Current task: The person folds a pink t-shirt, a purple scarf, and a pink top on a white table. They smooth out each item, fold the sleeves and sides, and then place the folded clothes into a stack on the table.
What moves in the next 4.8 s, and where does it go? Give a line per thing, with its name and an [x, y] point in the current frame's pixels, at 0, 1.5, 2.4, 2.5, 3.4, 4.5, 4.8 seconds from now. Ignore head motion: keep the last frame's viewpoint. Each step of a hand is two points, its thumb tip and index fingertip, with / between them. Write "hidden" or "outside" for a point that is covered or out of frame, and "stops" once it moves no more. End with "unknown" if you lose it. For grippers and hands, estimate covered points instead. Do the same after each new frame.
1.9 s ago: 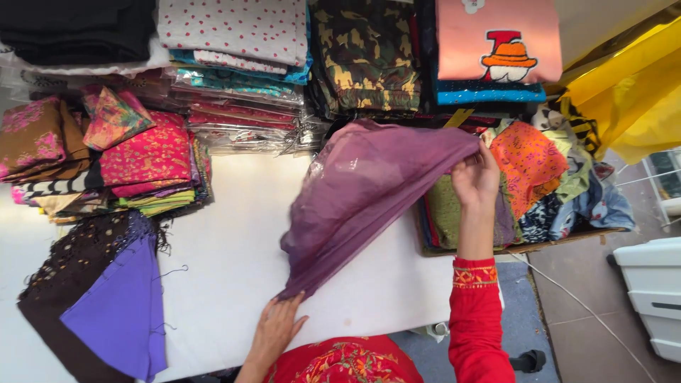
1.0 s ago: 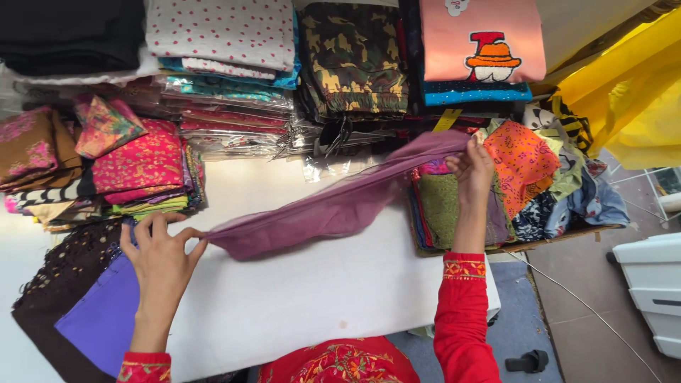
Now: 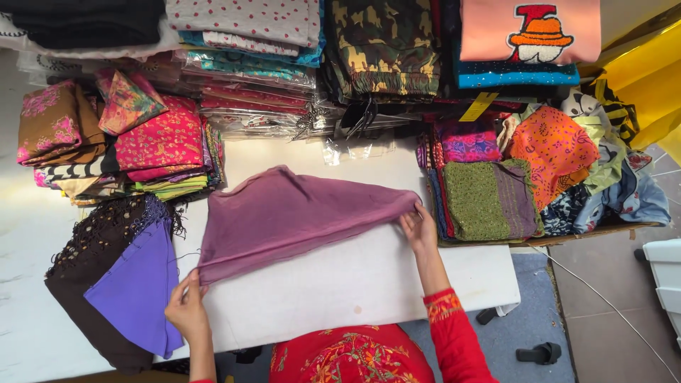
sheer plum-purple scarf: [293, 221] [287, 247] [275, 241] [273, 242] [305, 212] [324, 215] [317, 163]
left hand: [193, 277]/[194, 270] [202, 336]/[199, 329] [316, 244]/[313, 238] [320, 244]/[312, 235] [318, 253]/[320, 244] [269, 207]/[266, 194] [257, 213]/[252, 208]
right hand: [416, 203]/[412, 204] [413, 237]/[416, 233] [328, 243]/[324, 240] [329, 242]/[325, 236] [352, 195]/[355, 184] [387, 141]/[386, 137] [406, 148]/[407, 142]

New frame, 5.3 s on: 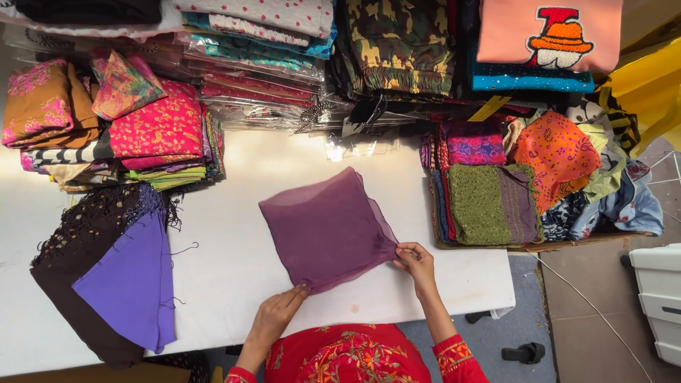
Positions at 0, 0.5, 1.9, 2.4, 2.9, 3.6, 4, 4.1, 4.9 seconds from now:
sheer plum-purple scarf: [328, 231] [322, 227] [316, 219] [318, 219] [338, 208] [341, 193] [344, 193] [343, 193] [346, 208]
left hand: [296, 298]/[303, 288] [291, 273]/[279, 251] [279, 246]/[257, 236] [288, 241]/[262, 234] [342, 228]/[318, 193] [342, 218]/[342, 208] [348, 224]/[346, 205] [347, 222]/[343, 206] [338, 222]/[331, 218]
right hand: [400, 250]/[398, 245] [382, 222]/[385, 212] [348, 224]/[354, 210] [342, 219]/[345, 198] [337, 216]/[340, 198] [360, 211]/[352, 192] [357, 193]/[367, 175] [358, 192]/[371, 175] [356, 211]/[373, 200]

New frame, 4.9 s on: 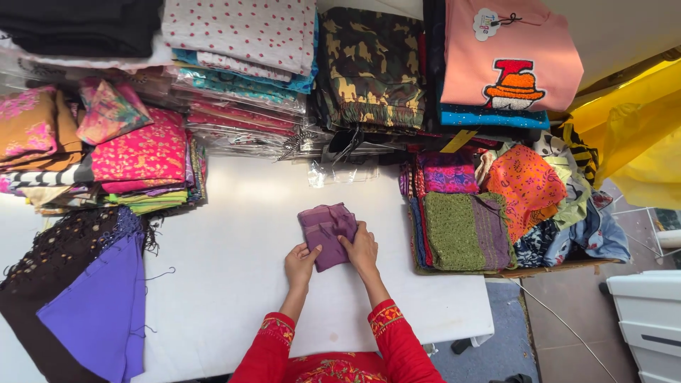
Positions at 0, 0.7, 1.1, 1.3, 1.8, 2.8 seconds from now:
sheer plum-purple scarf: [328, 234] [309, 256] [302, 261] [318, 261] [424, 199] [438, 186]
left hand: [319, 247]/[313, 244] [302, 253]/[310, 243] [281, 262]/[290, 251] [294, 268]/[299, 256] [403, 208]/[393, 195] [433, 189]/[431, 174]
right hand: [337, 237]/[354, 226] [316, 253]/[298, 253] [321, 254]/[314, 249] [333, 254]/[331, 245] [439, 196]/[443, 180] [450, 172]/[452, 164]

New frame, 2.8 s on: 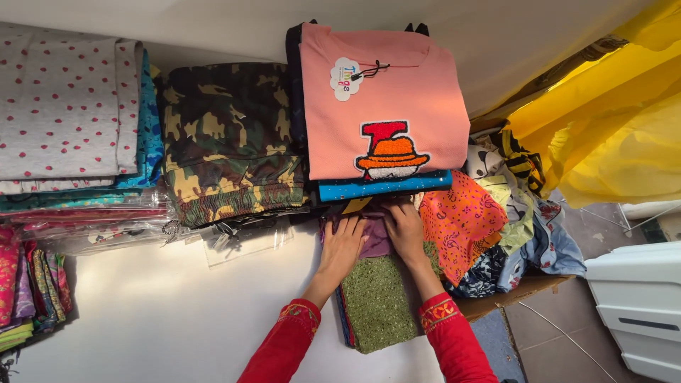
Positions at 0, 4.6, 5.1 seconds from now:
sheer plum-purple scarf: [372, 234] [316, 265] [316, 265]
right hand: [384, 215]/[385, 205] outside/[185, 335] [178, 382]/[185, 334]

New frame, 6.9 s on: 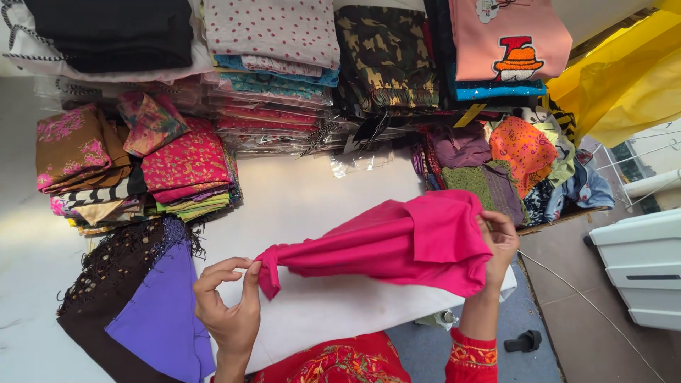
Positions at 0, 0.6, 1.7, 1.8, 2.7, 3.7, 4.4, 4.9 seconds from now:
hot pink t-shirt: [388, 245] [316, 263] [323, 249] [320, 233] [335, 233] [399, 229] [328, 221] [329, 259]
left hand: [259, 263]/[233, 271] [268, 302]/[245, 286] [238, 255]/[236, 257] [236, 246]/[222, 236] [387, 321]/[374, 316] [227, 227]/[225, 222] [214, 303]/[189, 295] [236, 362]/[230, 350]
right hand: [478, 219]/[484, 214] [344, 258]/[355, 243] [431, 198]/[431, 198] [419, 163]/[424, 170] [400, 341]/[377, 295] [547, 202]/[551, 186] [491, 224]/[482, 214] [445, 298]/[433, 280]

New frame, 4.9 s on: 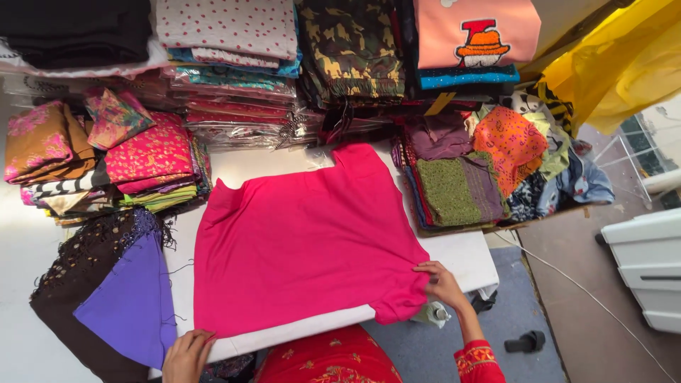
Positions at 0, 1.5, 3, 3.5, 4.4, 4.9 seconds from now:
hot pink t-shirt: [309, 247] [304, 230] [304, 230] [323, 245] [310, 246] [307, 248]
left hand: [215, 343]/[211, 332] [237, 289]/[222, 270] [208, 292]/[189, 286] [230, 308]/[211, 311] [238, 208]/[236, 193] [232, 228]/[230, 214]
right hand: [425, 288]/[413, 269] [402, 246]/[407, 242] [412, 251]/[428, 246] [440, 262]/[465, 260] [374, 181]/[365, 163] [380, 171]/[378, 168]

